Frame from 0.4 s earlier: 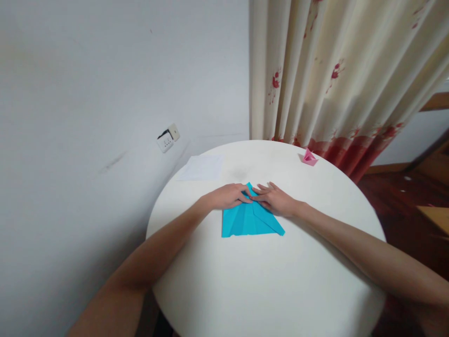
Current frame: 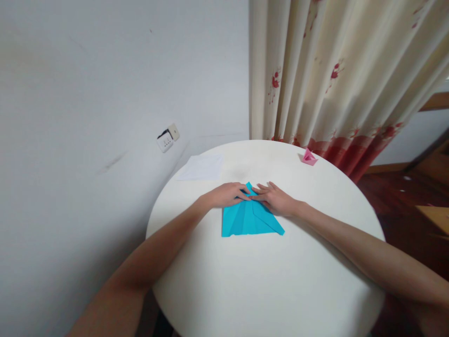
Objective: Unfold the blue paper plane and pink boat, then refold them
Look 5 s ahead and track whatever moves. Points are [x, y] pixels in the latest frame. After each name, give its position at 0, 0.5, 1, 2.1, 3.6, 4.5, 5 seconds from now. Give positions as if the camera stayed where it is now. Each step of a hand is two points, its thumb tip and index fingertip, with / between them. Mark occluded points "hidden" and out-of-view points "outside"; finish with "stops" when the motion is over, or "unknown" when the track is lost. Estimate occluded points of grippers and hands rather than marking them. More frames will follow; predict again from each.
left hand: [244, 201]/[252, 204] [246, 195]/[252, 186] [245, 197]/[252, 189] [247, 196]/[251, 190] [247, 193]/[251, 184] [247, 191]/[250, 182] [244, 188]/[243, 185]

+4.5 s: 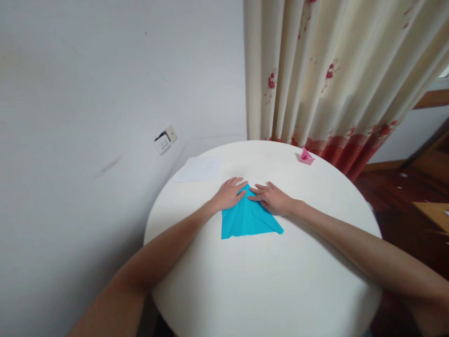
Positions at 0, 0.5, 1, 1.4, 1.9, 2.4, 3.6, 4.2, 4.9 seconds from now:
left hand: [245, 192]/[248, 183] [242, 188]/[241, 186] [244, 186]/[244, 194] [246, 193]/[249, 191] [247, 199]/[247, 184] [248, 204]/[252, 189] [244, 203]/[252, 192] [249, 209]/[252, 192] [250, 217]/[247, 195]
right hand: [261, 202]/[245, 198] [261, 201]/[245, 198] [261, 202]/[245, 198] [260, 202]/[246, 197] [260, 202]/[248, 195] [260, 202]/[247, 195] [259, 202]/[247, 196] [252, 205]/[246, 195] [249, 208]/[248, 196]

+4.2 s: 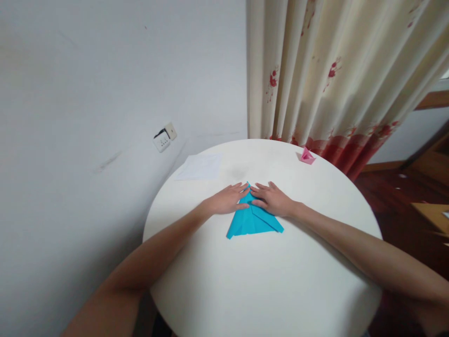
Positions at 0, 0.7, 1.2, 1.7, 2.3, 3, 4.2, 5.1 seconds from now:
blue paper plane: [251, 215] [252, 216] [255, 209] [257, 209] [259, 216] [258, 215] [272, 208] [269, 203]
left hand: [249, 207]/[253, 191] [250, 216]/[247, 194] [251, 207]/[250, 185] [249, 196]/[254, 184] [248, 198]/[248, 182] [240, 247]/[251, 212] [244, 194]/[246, 191] [241, 195]/[241, 196]
right hand: [253, 203]/[246, 194] [250, 206]/[249, 194] [252, 201]/[250, 188] [254, 201]/[250, 187] [254, 208]/[247, 193] [253, 209]/[247, 193] [262, 203]/[255, 192] [263, 198]/[258, 190]

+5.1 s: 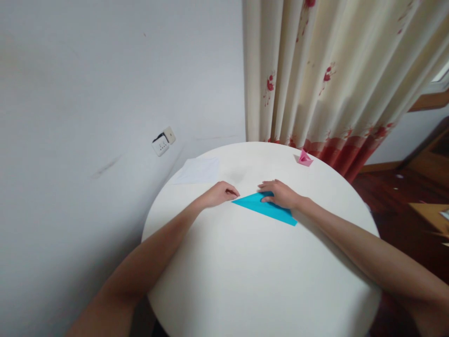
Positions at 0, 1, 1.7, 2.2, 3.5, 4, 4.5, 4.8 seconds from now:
blue paper plane: [267, 205] [265, 203] [263, 197] [269, 193] [267, 187] stops
left hand: [239, 198]/[240, 198] [241, 205]/[240, 201] [239, 197]/[247, 200] [249, 197]/[250, 200] [258, 213]/[261, 194] [256, 218]/[254, 196] [239, 207]/[231, 205] [245, 194]/[248, 183]
right hand: [262, 201]/[257, 192] [261, 199]/[255, 191] [262, 194]/[261, 197] [260, 201]/[253, 192] [268, 187]/[264, 175] [263, 191]/[261, 180] [263, 190]/[263, 179] [264, 189]/[265, 177]

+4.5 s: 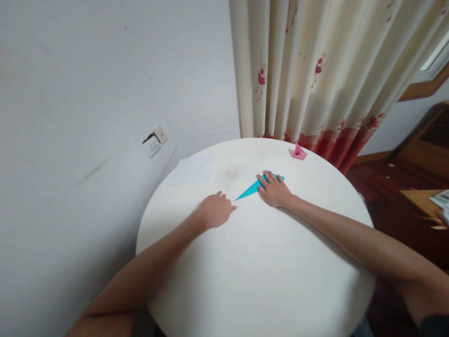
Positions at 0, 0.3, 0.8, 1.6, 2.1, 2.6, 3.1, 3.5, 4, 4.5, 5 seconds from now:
left hand: [235, 206]/[227, 205] [241, 193]/[243, 181] [254, 208]/[252, 189] [251, 209]/[252, 189] [250, 205]/[249, 187] [247, 208]/[239, 190] [247, 199]/[246, 184] [251, 203]/[249, 186] unknown
right hand: [259, 187]/[258, 176] [260, 186]/[260, 174] [251, 193]/[249, 181] [265, 180]/[263, 168] [249, 197]/[248, 183] [250, 195]/[250, 181] [251, 194]/[250, 181] [259, 186]/[261, 174] [280, 175]/[281, 166] [255, 191]/[248, 187] [256, 191]/[250, 191]

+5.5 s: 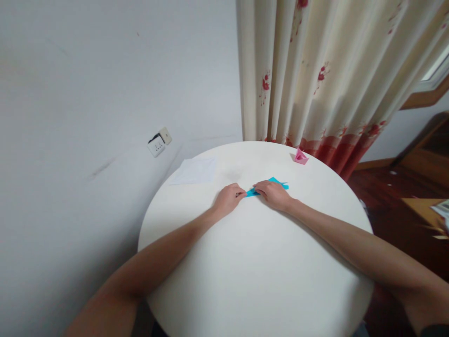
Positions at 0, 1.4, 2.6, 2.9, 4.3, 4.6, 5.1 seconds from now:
right hand: [257, 191]/[253, 192] [253, 197]/[247, 189] [266, 184]/[272, 174] [258, 189]/[258, 176] [253, 197]/[250, 184] [260, 191]/[259, 179] [269, 177]/[272, 166]

